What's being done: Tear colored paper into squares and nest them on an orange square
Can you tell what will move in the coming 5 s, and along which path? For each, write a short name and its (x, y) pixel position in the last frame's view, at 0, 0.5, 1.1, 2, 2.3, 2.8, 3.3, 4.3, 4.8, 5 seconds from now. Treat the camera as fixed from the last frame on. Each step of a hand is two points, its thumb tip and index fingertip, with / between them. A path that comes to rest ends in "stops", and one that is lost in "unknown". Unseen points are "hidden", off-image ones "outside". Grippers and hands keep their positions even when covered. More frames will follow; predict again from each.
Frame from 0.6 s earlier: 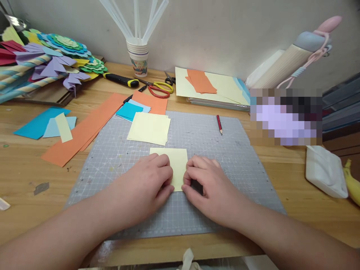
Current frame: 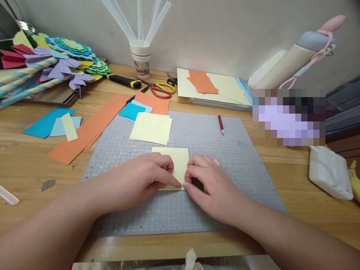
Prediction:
pale yellow paper square: (173, 168) (174, 168) (171, 167) (171, 168) (171, 168) (170, 170) (172, 170) (185, 177) (179, 186) (169, 187)
left hand: (162, 181)/(184, 192) (164, 183)/(180, 191) (161, 181)/(177, 187) (156, 180)/(177, 192) (154, 179)/(172, 192) (155, 178)/(174, 193) (156, 177)/(176, 192) (175, 178)/(174, 178) (175, 173)/(173, 171) (170, 165)/(164, 171)
right hand: (190, 182)/(190, 188) (190, 183)/(190, 188) (185, 183)/(185, 189) (187, 183)/(186, 187) (176, 216)/(166, 202) (176, 214)/(165, 197) (192, 203)/(187, 207) (199, 175)/(205, 181) (190, 173)/(192, 183) (184, 167)/(186, 173)

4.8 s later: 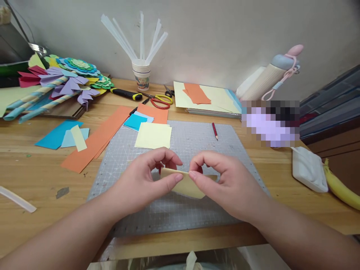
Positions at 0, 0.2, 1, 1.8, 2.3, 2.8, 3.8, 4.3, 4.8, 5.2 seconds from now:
pale yellow paper square: (184, 184) (176, 186) (177, 191) (190, 173) (177, 189) (178, 194) (193, 148) (180, 187) (173, 185) (175, 203)
left hand: (181, 174)/(178, 173) (175, 167)/(171, 173) (174, 173)/(172, 178) (161, 152)/(156, 155) (179, 168)/(169, 175) (179, 170)/(174, 178) (170, 151)/(162, 142) (176, 174)/(164, 184) (176, 157)/(167, 161) (182, 169)/(176, 175)
right hand: (192, 173)/(195, 181) (187, 169)/(189, 174) (186, 173)/(189, 178) (199, 155)/(205, 160) (188, 167)/(187, 167) (187, 172)/(189, 179) (208, 160)/(206, 167) (196, 160)/(195, 146) (184, 161)/(185, 171) (183, 163)/(187, 175)

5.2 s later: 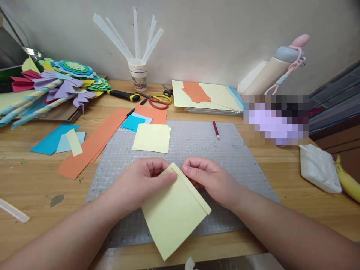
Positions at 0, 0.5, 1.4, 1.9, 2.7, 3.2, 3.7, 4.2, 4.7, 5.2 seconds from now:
pale yellow paper square: (174, 211) (172, 215) (174, 196) (177, 206) (176, 202) (175, 199) (174, 206) (168, 212) stops
left hand: (181, 174)/(175, 180) (180, 179)/(175, 186) (178, 168)/(173, 172) (176, 177)/(175, 177) (180, 177)/(173, 181) (176, 170)/(170, 178) (179, 178)/(171, 181) (180, 176)/(172, 183) (180, 175)/(171, 184) (178, 177)/(169, 184)
right hand: (181, 167)/(187, 180) (178, 172)/(184, 181) (178, 176)/(187, 183) (176, 176)/(185, 185) (178, 178)/(185, 185) (176, 178)/(183, 182) (176, 177)/(183, 183) (179, 175)/(189, 185) (178, 179)/(192, 186) (177, 186)/(191, 188)

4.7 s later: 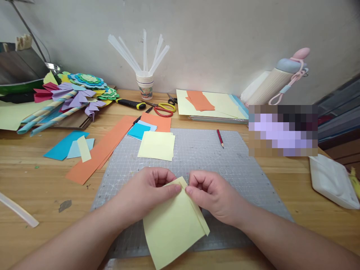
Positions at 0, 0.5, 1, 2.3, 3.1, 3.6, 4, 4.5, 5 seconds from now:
pale yellow paper square: (174, 222) (173, 222) (175, 223) (192, 201) (191, 207) (192, 196) (198, 201) (188, 187) (155, 206)
left hand: (185, 184)/(177, 193) (183, 186)/(174, 193) (187, 189)/(178, 195) (179, 178)/(171, 185) (182, 191)/(173, 197) (178, 177)/(172, 186) (180, 200)/(171, 205) (175, 189)/(169, 172) (136, 223)/(126, 220)
right hand: (183, 189)/(197, 197) (183, 196)/(197, 199) (181, 200)/(196, 201) (187, 177)/(194, 181) (182, 185)/(189, 190) (189, 171)/(193, 179) (187, 176)/(187, 165) (190, 182)/(187, 164) (178, 234)/(173, 225)

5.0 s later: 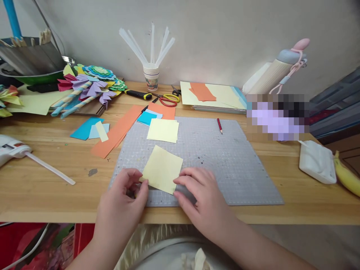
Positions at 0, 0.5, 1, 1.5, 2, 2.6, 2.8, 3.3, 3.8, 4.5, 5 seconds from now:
left hand: (149, 181)/(141, 180) (154, 186)/(154, 178) (167, 180)/(164, 186) (166, 178)/(162, 187) (167, 179)/(162, 186) (165, 179)/(163, 184) (164, 179)/(172, 185) (162, 178)/(169, 187) (162, 176)/(170, 186) (161, 176)/(171, 185) (166, 200)/(175, 186)
right hand: (180, 189)/(177, 183) (175, 187)/(179, 190) (178, 180)/(181, 184) (178, 177)/(180, 183) (179, 177)/(180, 183) (180, 177)/(180, 183) (179, 177)/(180, 183) (169, 197)/(165, 193) (170, 201)/(165, 190) (188, 195)/(178, 185) (183, 199)/(174, 185)

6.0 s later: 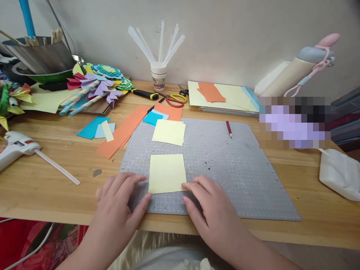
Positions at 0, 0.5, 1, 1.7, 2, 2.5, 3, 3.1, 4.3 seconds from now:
left hand: (146, 195)/(147, 185) (153, 189)/(150, 196) (153, 187)/(150, 193) (150, 205)/(154, 200) (145, 204)/(150, 201) (148, 205)/(155, 197) (146, 205)/(154, 197) (147, 204)/(155, 197) (145, 198)/(147, 193)
right hand: (188, 198)/(181, 191) (167, 186)/(168, 193) (166, 187)/(168, 192) (166, 187)/(168, 193) (166, 185)/(169, 192) (167, 218)/(159, 197) (176, 212)/(166, 194) (178, 211)/(168, 193) (191, 198)/(185, 192)

